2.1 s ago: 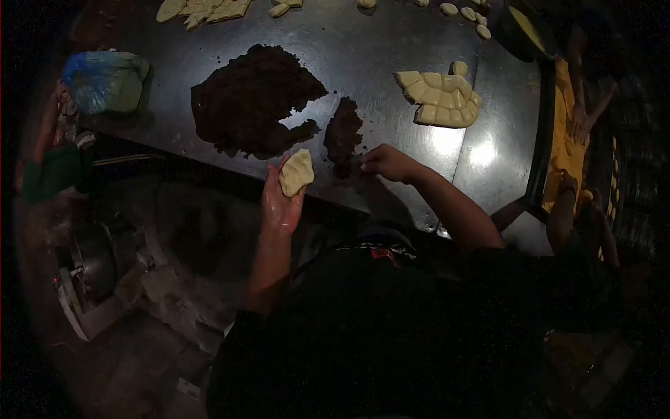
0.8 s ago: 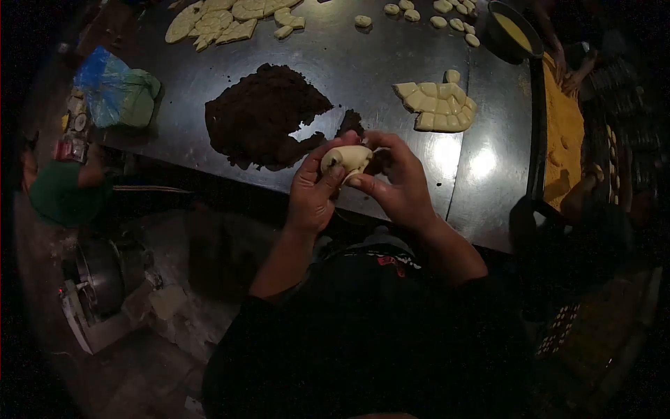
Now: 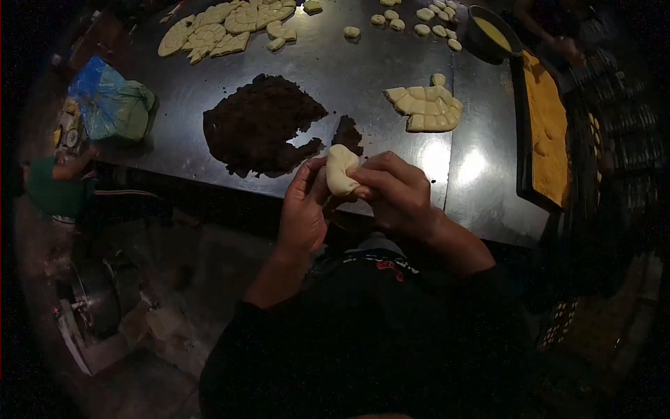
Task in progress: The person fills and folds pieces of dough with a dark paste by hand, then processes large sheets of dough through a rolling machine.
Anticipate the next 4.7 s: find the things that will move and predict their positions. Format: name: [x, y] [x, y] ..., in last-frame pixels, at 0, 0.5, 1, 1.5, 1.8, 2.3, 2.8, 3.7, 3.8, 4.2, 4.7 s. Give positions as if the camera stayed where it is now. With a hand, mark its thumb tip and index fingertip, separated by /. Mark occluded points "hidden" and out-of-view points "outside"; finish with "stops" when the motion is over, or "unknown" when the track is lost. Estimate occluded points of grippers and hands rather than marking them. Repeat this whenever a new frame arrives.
pale dough piece: [341, 171] [352, 175] [375, 184] [405, 185] [403, 189] [400, 194] [447, 94] hidden hidden hidden hidden
pale dough piece: [416, 123] [416, 123] [416, 123] [416, 123] [416, 123] [416, 123] [416, 123] [360, 151] [341, 162] [316, 164] [295, 202]
left hand: [318, 168]/[328, 157] [319, 150]/[344, 161] [361, 146]/[388, 164] [354, 178]/[356, 182] [338, 177]/[339, 172] [339, 166]/[344, 161] [405, 115]/[403, 119] [346, 137]/[359, 147] [317, 144]/[335, 158] [280, 171]/[305, 166] [286, 193]/[292, 189]
right hand: [351, 198]/[354, 173] [359, 188]/[368, 175] [382, 190]/[382, 174] [405, 170]/[406, 171] [374, 169]/[384, 145] [382, 166]/[396, 147] [455, 125]/[461, 114] [373, 149]/[375, 135] [342, 158]/[355, 151] [310, 193]/[315, 181] [356, 137]/[342, 125]

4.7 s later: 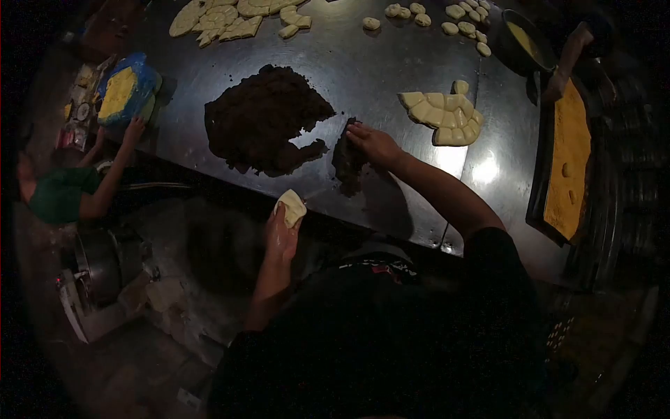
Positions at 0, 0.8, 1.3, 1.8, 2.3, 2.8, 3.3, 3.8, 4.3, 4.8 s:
pale dough piece: [291, 207] [310, 183] [335, 185] [341, 172] [326, 169] [346, 200] [338, 202] [357, 210] [403, 198] [401, 208]
lump of dark paste: hidden [320, 185] [335, 192] [330, 175] hidden hidden hidden hidden hidden hidden
left hand: [280, 201]/[288, 196] [285, 176]/[307, 169] [321, 185]/[332, 171] [327, 179]/[346, 168] [313, 224]/[280, 172] [319, 205]/[328, 188] [304, 188]/[330, 192] [343, 171]/[369, 193] [363, 189]/[369, 194] [334, 199]/[347, 197]
right hand: [361, 145]/[347, 131] [332, 192]/[332, 182] [348, 178]/[345, 166] [346, 204]/[344, 192] [321, 210]/[321, 199] [344, 237]/[350, 215] [348, 237]/[356, 226] [363, 232]/[364, 215] [412, 200]/[410, 198] [381, 173]/[394, 150]

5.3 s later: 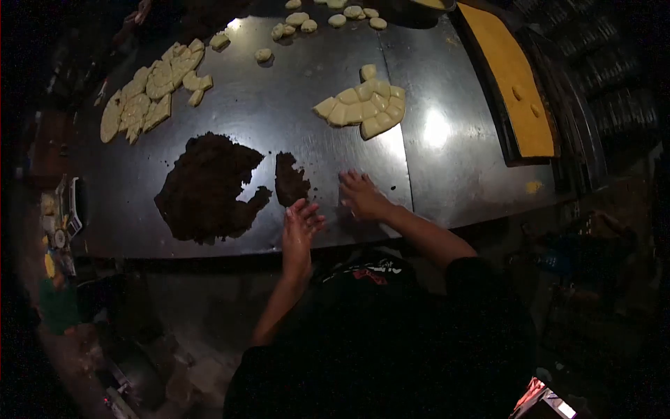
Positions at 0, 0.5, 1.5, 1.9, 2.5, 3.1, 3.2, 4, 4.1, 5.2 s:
pale dough piece: [370, 118] [380, 16] hidden hidden hidden hidden hidden hidden hidden hidden
pale dough piece: [370, 129] [370, 129] [370, 129] [367, 156] [279, 262] [281, 203] [276, 226] [248, 260] [252, 254] [260, 253]
lump of dark paste: hidden hidden hidden hidden hidden hidden hidden [316, 216] [316, 212] [255, 249]
left hand: [289, 210]/[305, 201] [359, 123]/[357, 126] [333, 210]/[327, 200] [298, 257]/[296, 248] [247, 254]/[271, 248] [256, 212]/[274, 197] [257, 223]/[268, 211] [232, 261]/[241, 248] [233, 254]/[244, 242] [238, 247]/[257, 227]
right hand: [345, 201]/[341, 181] [405, 114]/[401, 107] [343, 207]/[349, 180] [349, 174]/[354, 167] [276, 272]/[279, 257] [295, 235]/[287, 221] [303, 244]/[283, 233] [325, 216]/[323, 212] [326, 207]/[325, 206] [284, 272]/[268, 263]

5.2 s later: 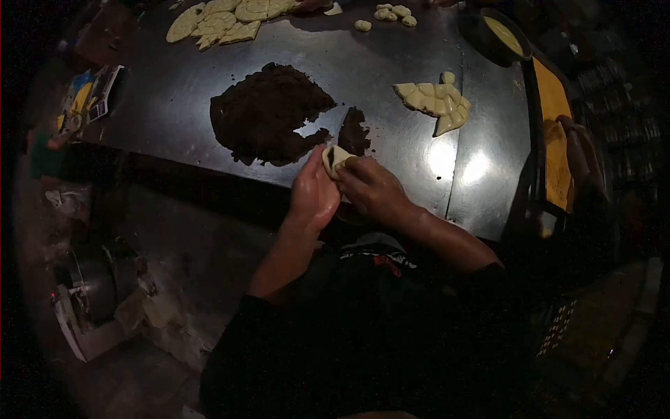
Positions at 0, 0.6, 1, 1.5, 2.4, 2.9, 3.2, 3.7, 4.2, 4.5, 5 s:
pale dough piece: [336, 161] [366, 134] [376, 155] [373, 180] [410, 180] [409, 181] [409, 183] [423, 179] hidden hidden hidden
pale dough piece: [444, 125] [444, 125] [444, 125] [444, 125] [444, 125] [444, 125] [444, 125] [444, 125] [444, 125] [444, 129] [396, 159]
left hand: [315, 148]/[339, 140] [370, 159]/[355, 128] [362, 152]/[348, 125] [337, 155]/[361, 163] [392, 164]/[394, 174] [364, 183]/[359, 178] [347, 179]/[342, 167] [384, 140]/[384, 142] [451, 125]/[446, 128] [449, 131]/[442, 124] [388, 174]/[386, 161]
right hand: [348, 191]/[341, 173] [366, 156]/[377, 137] [387, 166]/[387, 143] [376, 185]/[381, 173] [414, 175]/[413, 173] [386, 153]/[395, 131] [395, 141]/[409, 123] [425, 186]/[420, 172] [457, 133]/[455, 126] [467, 146]/[464, 141] [394, 173]/[392, 167]

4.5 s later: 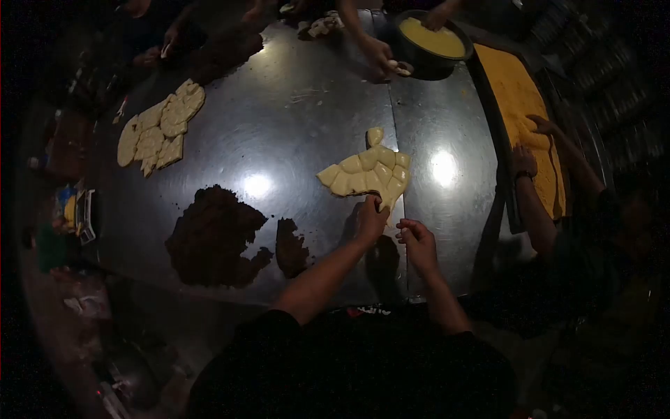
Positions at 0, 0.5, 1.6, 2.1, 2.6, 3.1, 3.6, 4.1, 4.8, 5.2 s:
pale dough piece: [384, 201] [323, 280] [274, 285] [263, 312] [260, 303] [269, 307] [273, 304] [256, 299] [292, 357] [278, 319]
lump of dark paste: hidden hidden hidden hidden [278, 295] [264, 326] [254, 324] hidden hidden hidden
left hand: [387, 208]/[377, 202] [313, 304]/[310, 290] [247, 303]/[267, 289] [247, 312]/[256, 305] [231, 311]/[246, 297] [253, 328]/[253, 310] [253, 329]/[263, 311] [246, 372]/[221, 326] [253, 384]/[258, 380] [231, 340]/[252, 340]
right hand: [404, 230]/[400, 223] [315, 308]/[316, 297] [275, 324]/[268, 315] [301, 263]/[291, 255] [285, 299]/[283, 292] [268, 315]/[262, 301] [283, 338]/[268, 332] [256, 349]/[248, 347] [267, 409]/[256, 394] [268, 374]/[261, 366]

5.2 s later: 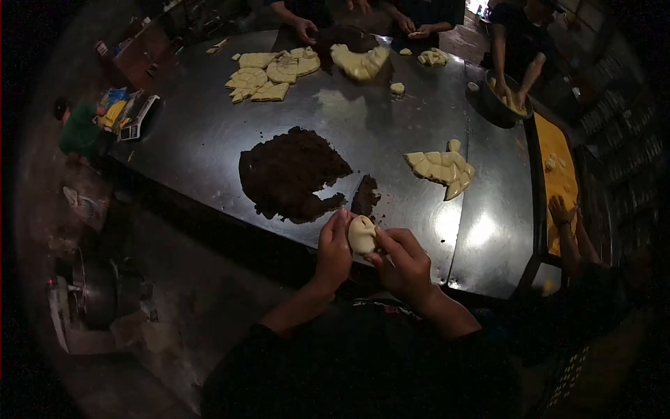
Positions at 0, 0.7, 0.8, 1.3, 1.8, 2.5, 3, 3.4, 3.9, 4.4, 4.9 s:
pale dough piece: [362, 235] [405, 245] [412, 242] [407, 251] [402, 259] [450, 99] stops
pale dough piece: [415, 159] [415, 159] [415, 159] [415, 159] [415, 159] [422, 157] [373, 218] [400, 245] [459, 264] [378, 220] [333, 243]
pale dough piece: hidden hidden hidden hidden [422, 169] [422, 169] [366, 232] [368, 233] [417, 191] stops
left hand: [340, 212]/[360, 222] [394, 231]/[402, 241] [385, 239]/[388, 246] [371, 244]/[370, 242] [382, 221]/[383, 218] [425, 160]/[418, 153] [373, 216]/[372, 214] [368, 206]/[374, 205] [449, 224]/[450, 213] [356, 199]/[368, 219] [322, 233]/[331, 232]
right hand: [372, 253]/[379, 233] [413, 240]/[412, 236] [417, 239]/[416, 238] [395, 218]/[405, 199] [403, 222]/[410, 205] [442, 194]/[440, 191] [403, 220]/[405, 204] [406, 258]/[399, 257] [456, 265]/[463, 255] [379, 217]/[383, 219] [378, 223]/[374, 208]

